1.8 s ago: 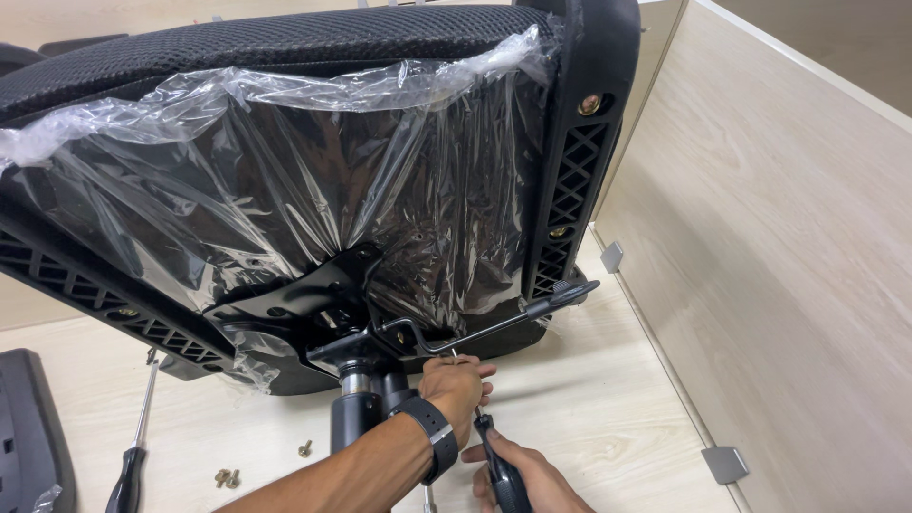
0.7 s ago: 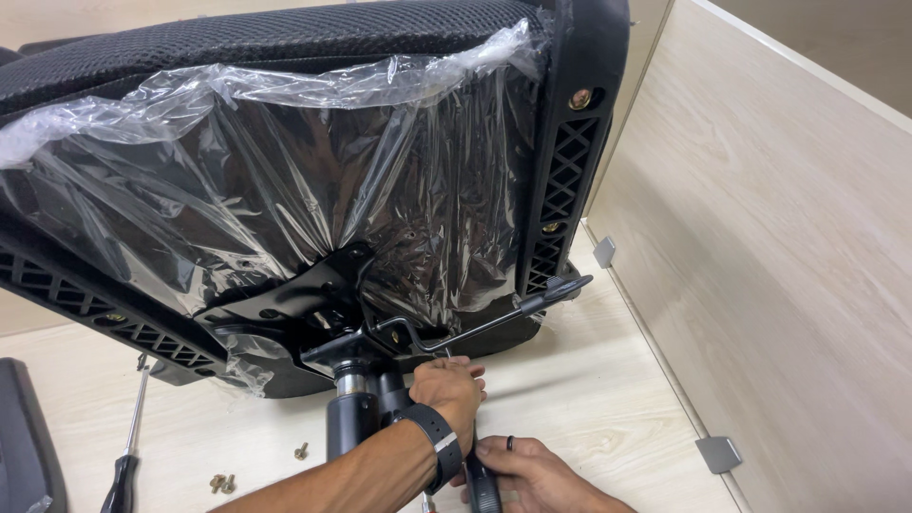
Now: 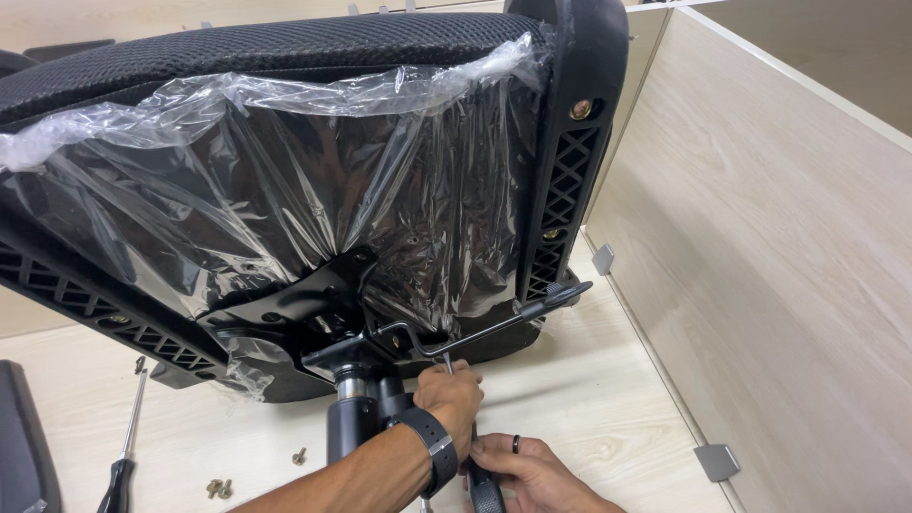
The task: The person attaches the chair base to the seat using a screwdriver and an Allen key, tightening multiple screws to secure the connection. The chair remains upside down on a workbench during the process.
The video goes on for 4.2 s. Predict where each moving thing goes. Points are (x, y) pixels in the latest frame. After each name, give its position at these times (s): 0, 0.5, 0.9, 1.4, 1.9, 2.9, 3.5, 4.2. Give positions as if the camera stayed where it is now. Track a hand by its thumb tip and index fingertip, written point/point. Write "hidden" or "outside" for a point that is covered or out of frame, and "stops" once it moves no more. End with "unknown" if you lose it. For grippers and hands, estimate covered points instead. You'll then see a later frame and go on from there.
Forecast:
black-handled screwdriver: (473, 442) (481, 436) (482, 437) (476, 451) (469, 473) (476, 436) (465, 465) (463, 455)
left hand: (462, 368)/(470, 381) (466, 377)/(472, 383) (467, 373)/(472, 387) (461, 373)/(466, 387) (455, 382)/(468, 381) (453, 364)/(465, 372) (453, 358)/(462, 363) (447, 356)/(461, 357)
right hand: (477, 442)/(468, 456) (489, 435)/(470, 462) (496, 436)/(479, 469) (482, 440)/(462, 469) (472, 457)/(461, 474) (475, 449)/(478, 456) (470, 449)/(458, 465) (476, 449)/(451, 463)

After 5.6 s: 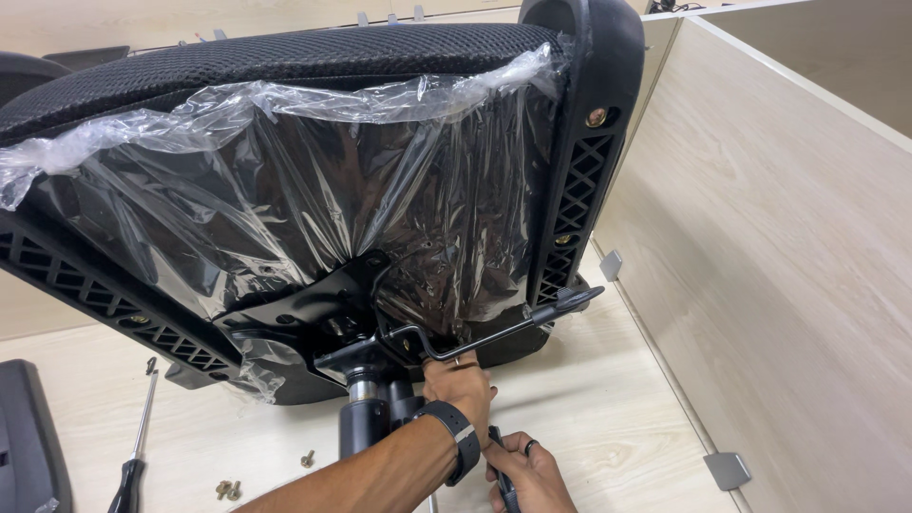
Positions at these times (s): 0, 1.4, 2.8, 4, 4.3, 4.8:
black-handled screwdriver: (493, 436) (524, 428) (544, 423) (544, 433) (536, 440) (536, 440)
left hand: (460, 354)/(466, 363) (461, 356)/(477, 359) (468, 360)/(472, 365) (501, 402)/(515, 416) (500, 410)/(496, 407) (480, 408)/(477, 399)
right hand: (485, 442)/(493, 454) (511, 430)/(522, 451) (527, 421)/(525, 454) (546, 462)/(561, 440) (500, 385)/(495, 390) (466, 357)/(453, 370)

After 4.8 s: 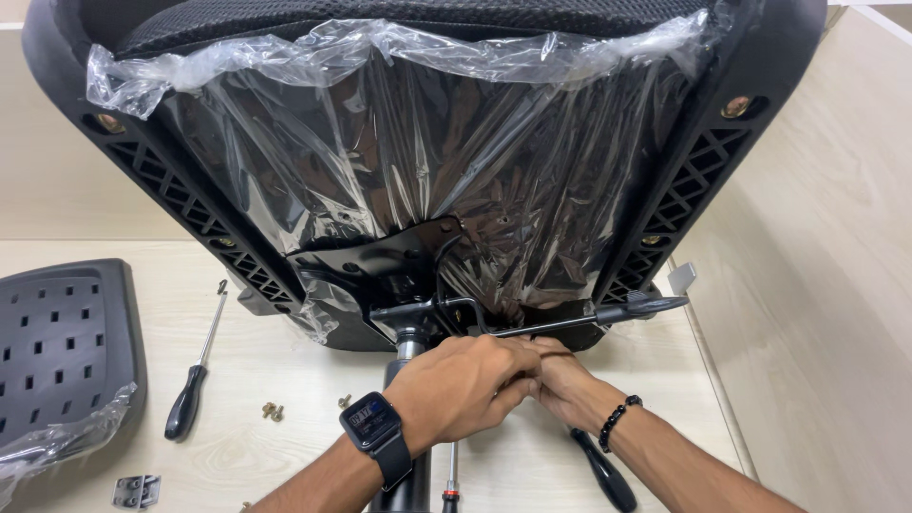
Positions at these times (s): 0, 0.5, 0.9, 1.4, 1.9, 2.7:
right hand: (515, 340)/(498, 349) (510, 350)/(500, 350) (516, 350)/(491, 350) (508, 344)/(497, 342) (511, 335)/(486, 344) (506, 378)/(502, 376)

